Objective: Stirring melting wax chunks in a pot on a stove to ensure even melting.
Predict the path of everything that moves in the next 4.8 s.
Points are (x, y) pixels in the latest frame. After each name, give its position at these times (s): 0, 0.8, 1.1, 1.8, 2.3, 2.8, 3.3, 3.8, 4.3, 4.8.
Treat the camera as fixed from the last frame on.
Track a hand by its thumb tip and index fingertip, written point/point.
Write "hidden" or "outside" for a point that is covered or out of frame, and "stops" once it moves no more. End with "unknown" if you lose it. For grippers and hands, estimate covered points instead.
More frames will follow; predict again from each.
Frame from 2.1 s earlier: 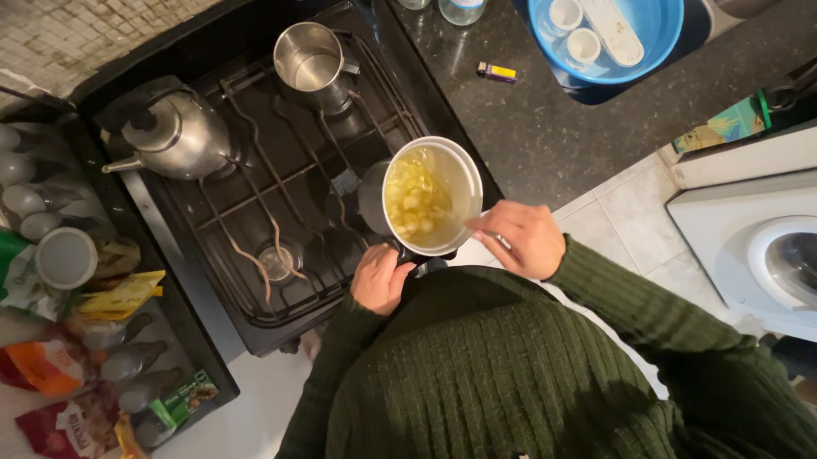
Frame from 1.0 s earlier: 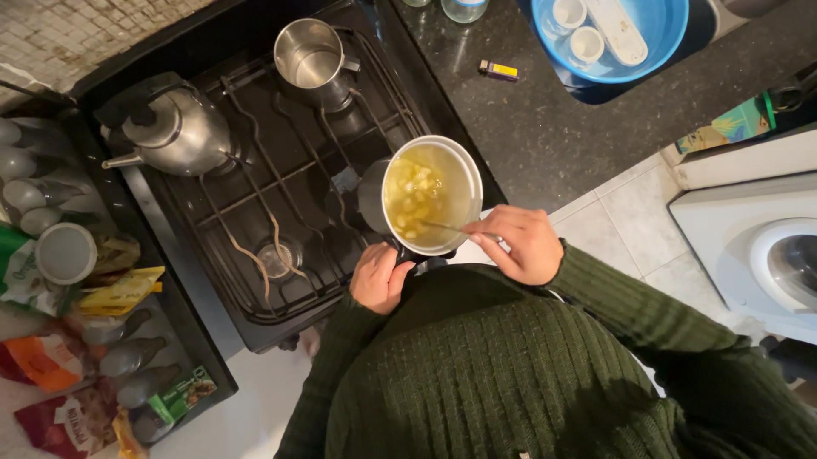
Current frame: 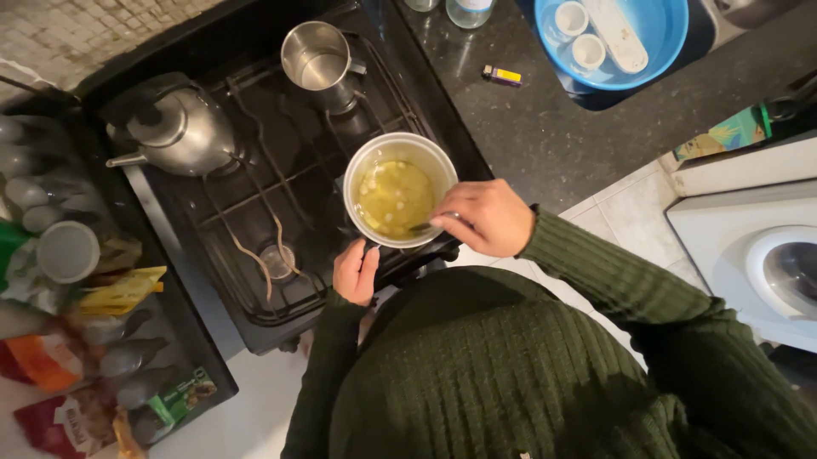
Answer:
metal spoon: (434, 223) (404, 215) (420, 200) (377, 224) (360, 206) (367, 201) (370, 214) (401, 226) (394, 215) (368, 202)
left hand: (376, 253)/(374, 255) (368, 250)/(365, 242) (364, 250)/(366, 258) (372, 232)/(372, 211) (363, 205)/(358, 202) (361, 210)/(358, 205) (364, 222)/(362, 220) (392, 231)/(391, 228) (399, 222)/(398, 216) (368, 214)/(365, 208)
right hand: (438, 221)/(437, 216) (414, 221)/(418, 215) (422, 206)/(428, 199) (364, 248)/(376, 220) (493, 240)/(493, 230) (507, 241)/(503, 234) (508, 242)/(502, 236) (504, 244)/(498, 240) (499, 240)/(495, 237) (499, 237)/(494, 235)

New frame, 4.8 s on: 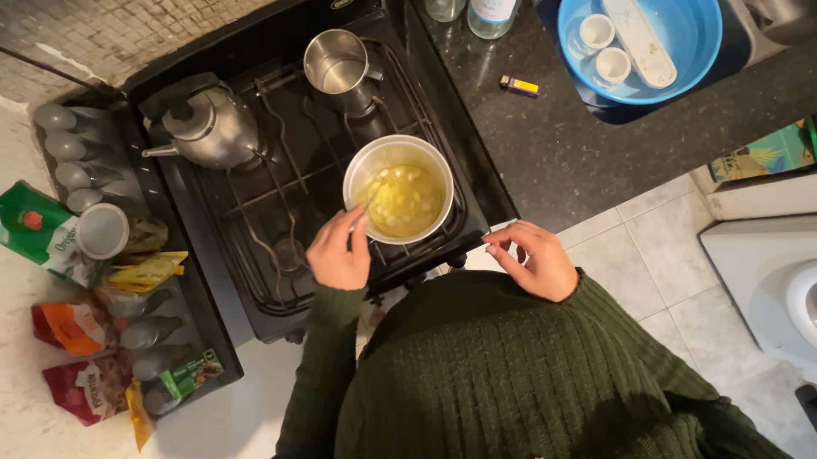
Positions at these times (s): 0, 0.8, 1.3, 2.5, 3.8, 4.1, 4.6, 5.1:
small white saucepan with black handle: (398, 189) (398, 189) (398, 189) (396, 192) (425, 203) stops
metal spoon: (366, 204) (377, 214) (376, 214) (408, 213) (446, 223) (433, 239) (458, 226) (453, 225)
left hand: (366, 216)/(363, 210) (380, 220)/(378, 211) (378, 219)/(374, 212) (370, 244)/(379, 263) (410, 262)/(396, 265) (410, 263)/(395, 263) (408, 262)/(394, 265) (410, 263)/(394, 271)
right hand: (492, 246)/(488, 243) (490, 248)/(487, 247) (490, 247)/(485, 245) (418, 212)/(419, 205) (455, 228)/(457, 220) (447, 237)/(446, 232) (461, 232)/(463, 229) (466, 225)/(467, 223)

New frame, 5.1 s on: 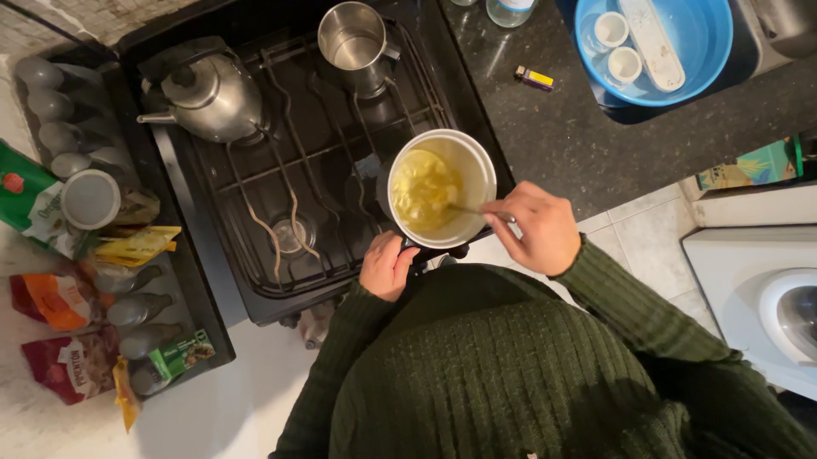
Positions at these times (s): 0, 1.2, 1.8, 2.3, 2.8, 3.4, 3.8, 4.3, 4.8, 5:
metal spoon: (475, 212) (476, 206) (481, 189) (466, 233) (474, 211) (473, 188) (469, 235) (478, 205) (482, 187) (480, 202)
right hand: (489, 213)/(489, 210) (482, 219)/(479, 213) (493, 202)/(489, 196) (482, 234)/(479, 234) (485, 221)/(480, 215) (491, 206)/(486, 201) (482, 237)/(480, 235) (488, 218)/(483, 210) (497, 200)/(493, 193) (490, 213)/(485, 207)

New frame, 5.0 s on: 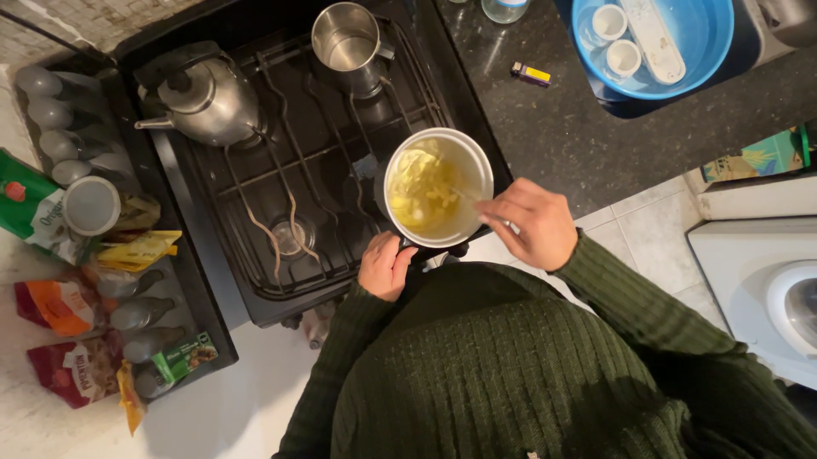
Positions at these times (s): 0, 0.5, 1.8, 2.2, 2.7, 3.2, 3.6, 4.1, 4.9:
small white saucepan with black handle: (438, 187) (423, 180) (403, 175) stops
metal spoon: (475, 203) (463, 186) (431, 172) (415, 206) (396, 206) (427, 174) (419, 212) (427, 173) (413, 201)
left hand: (420, 247)/(403, 254) (402, 240)/(391, 243) (380, 233)/(378, 232) (384, 243)/(364, 230) (378, 245)/(365, 231) (379, 242)/(366, 231) stops
right hand: (485, 213)/(481, 207) (467, 190)/(463, 184) (434, 182)/(437, 174) (424, 208)/(431, 200) (405, 212)/(412, 204) (429, 180)/(434, 174) (429, 211)/(431, 207) (432, 180)/(434, 173) (425, 204)/(425, 201)

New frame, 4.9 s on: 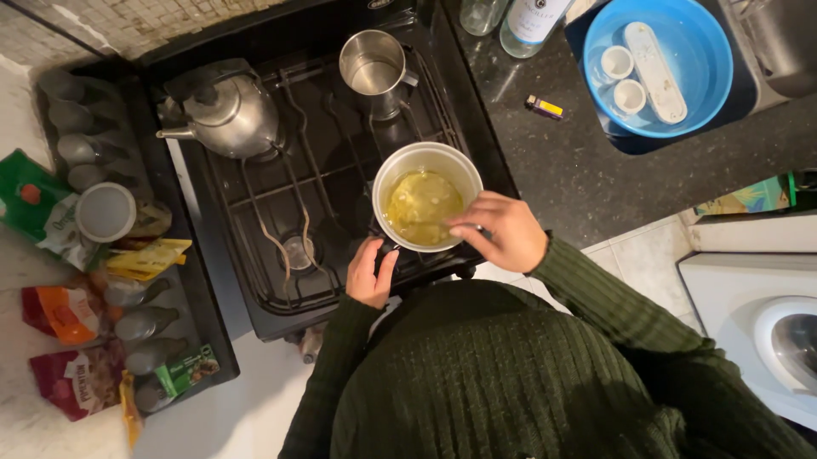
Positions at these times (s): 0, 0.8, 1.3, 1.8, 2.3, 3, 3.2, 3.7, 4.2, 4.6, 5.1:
small white saucepan with black handle: (428, 196) (427, 196) (427, 195) (449, 199) (457, 207) stops
metal spoon: (442, 224) (453, 232) (446, 211) (485, 194) (478, 240) (483, 246) (482, 240) (492, 233) (493, 207) (483, 247) (488, 238)
left hand: (397, 254)/(385, 243) (395, 253)/(387, 245) (395, 250)/(393, 251) (421, 256)/(408, 248) (429, 266)/(414, 255) (430, 268)/(415, 256) (430, 268)/(415, 257) (431, 267)/(415, 257) (428, 265)/(412, 255) stops
right hand: (453, 229)/(452, 225) (468, 233)/(469, 230) (459, 218)/(457, 214) (497, 208)/(498, 201) (493, 237)/(492, 234) (494, 249)/(490, 244) (497, 240)/(498, 238) (497, 238)/(496, 234) (503, 219)/(497, 210) (500, 250)/(492, 245) (500, 242)/(495, 238)

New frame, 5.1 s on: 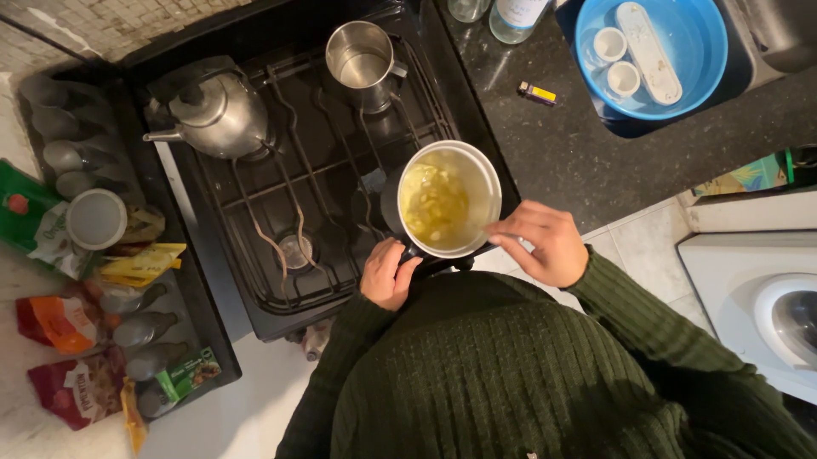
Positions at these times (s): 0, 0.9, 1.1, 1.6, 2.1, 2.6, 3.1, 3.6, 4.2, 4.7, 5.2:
small white saucepan with black handle: (449, 199) (415, 190) stops
metal spoon: (483, 231) (433, 232) (428, 196) (442, 218) (426, 232) (448, 223) (445, 200) (447, 191) (452, 191) (428, 206) (440, 231)
left hand: (422, 258)/(407, 250) (378, 244)/(381, 246) (376, 241)/(379, 246) (378, 239)/(371, 235) (379, 246)/(366, 239) stops
right hand: (494, 235)/(490, 231) (440, 235)/(438, 232) (439, 208)/(440, 201) (450, 222)/(451, 219) (438, 232)/(437, 228) (456, 224)/(456, 219) (449, 204)/(453, 197) (452, 199)/(456, 191) (461, 198)/(462, 193) (436, 211)/(438, 206) (452, 229)/(453, 226)

